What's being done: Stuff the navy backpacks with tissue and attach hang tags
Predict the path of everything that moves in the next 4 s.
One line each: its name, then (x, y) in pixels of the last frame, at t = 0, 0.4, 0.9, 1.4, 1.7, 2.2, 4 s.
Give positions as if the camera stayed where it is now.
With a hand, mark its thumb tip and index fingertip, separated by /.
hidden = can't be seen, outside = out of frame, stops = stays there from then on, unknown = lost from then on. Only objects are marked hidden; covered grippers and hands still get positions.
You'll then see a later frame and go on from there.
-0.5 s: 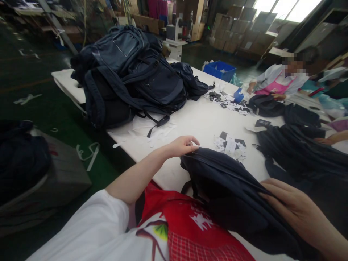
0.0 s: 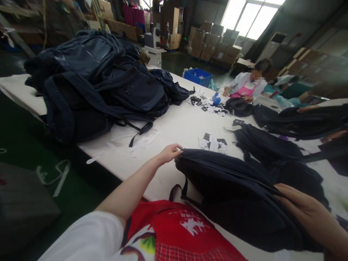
navy backpack: (239, 199) (243, 185) (248, 185) (249, 193) (251, 193) (317, 192) (173, 160)
left hand: (185, 152)/(184, 151) (190, 153)/(187, 152) (194, 155)/(190, 154) (193, 156)/(188, 155) (178, 150)/(177, 151) (179, 164)/(174, 166) (147, 172)/(151, 163)
right hand: (274, 198)/(264, 192) (281, 180)/(274, 180) (281, 214)/(287, 176) (278, 208)/(268, 188) (300, 217)/(283, 199) outside (214, 140)/(213, 141)

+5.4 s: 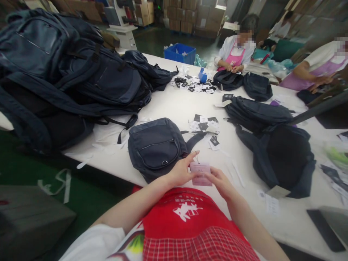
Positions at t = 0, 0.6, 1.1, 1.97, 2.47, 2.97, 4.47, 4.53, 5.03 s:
black and white hang tags: (201, 174) (218, 172) (209, 170) (202, 161) (204, 164) hidden (147, 177) (143, 181) (120, 201)
left hand: (200, 174)/(199, 152) (205, 175)/(211, 168) (202, 165)/(203, 162) (200, 154)/(197, 153) (205, 143)/(201, 148) (191, 122)/(196, 118) (161, 163)/(165, 156) (157, 165)/(164, 156) (131, 179)/(132, 185)
right hand: (206, 172)/(198, 170) (226, 172)/(213, 164) (220, 167)/(217, 163) (203, 162)/(201, 160) (203, 164)/(199, 162) unknown

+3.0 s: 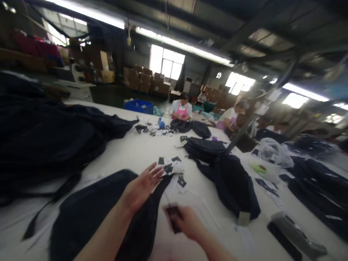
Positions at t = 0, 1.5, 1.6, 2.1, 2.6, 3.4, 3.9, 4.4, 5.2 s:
navy backpack: (101, 217) (101, 217) (101, 217) (105, 229) (102, 235) (74, 255) outside stops
left hand: (154, 174)/(159, 168) (118, 246)/(124, 229) (112, 251)/(122, 230) outside outside outside outside unknown

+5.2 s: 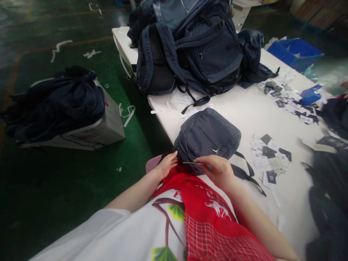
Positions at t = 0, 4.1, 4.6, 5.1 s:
navy backpack: (216, 54) (216, 54) (224, 60) (257, 80)
left hand: (179, 154)/(178, 156) (189, 84)/(185, 81) (221, 47)/(215, 54) (250, 99)/(248, 98)

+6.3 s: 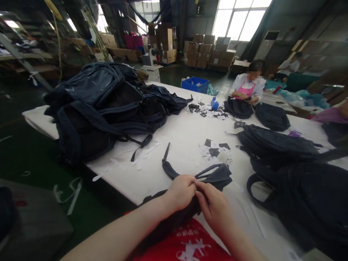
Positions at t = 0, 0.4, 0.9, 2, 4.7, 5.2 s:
navy backpack: (182, 204) (183, 197) (183, 195) (187, 196) hidden hidden
left hand: (195, 185)/(196, 192) (195, 181)/(195, 188) (191, 180)/(192, 187) (186, 179)/(182, 169) unknown
right hand: (199, 193)/(195, 186) (204, 181)/(203, 183) (224, 167)/(224, 170) (172, 236)/(183, 234) unknown

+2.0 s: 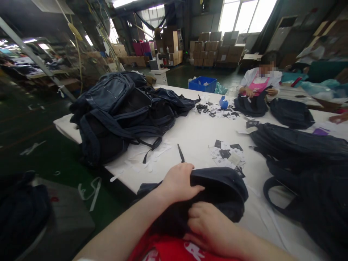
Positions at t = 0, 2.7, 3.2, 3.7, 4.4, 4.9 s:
navy backpack: (198, 199) hidden hidden hidden (186, 176) (186, 176)
white tissue paper: hidden hidden hidden (152, 158) (142, 173) (135, 183)
white tissue paper: hidden hidden hidden (142, 150) (138, 160) (133, 146)

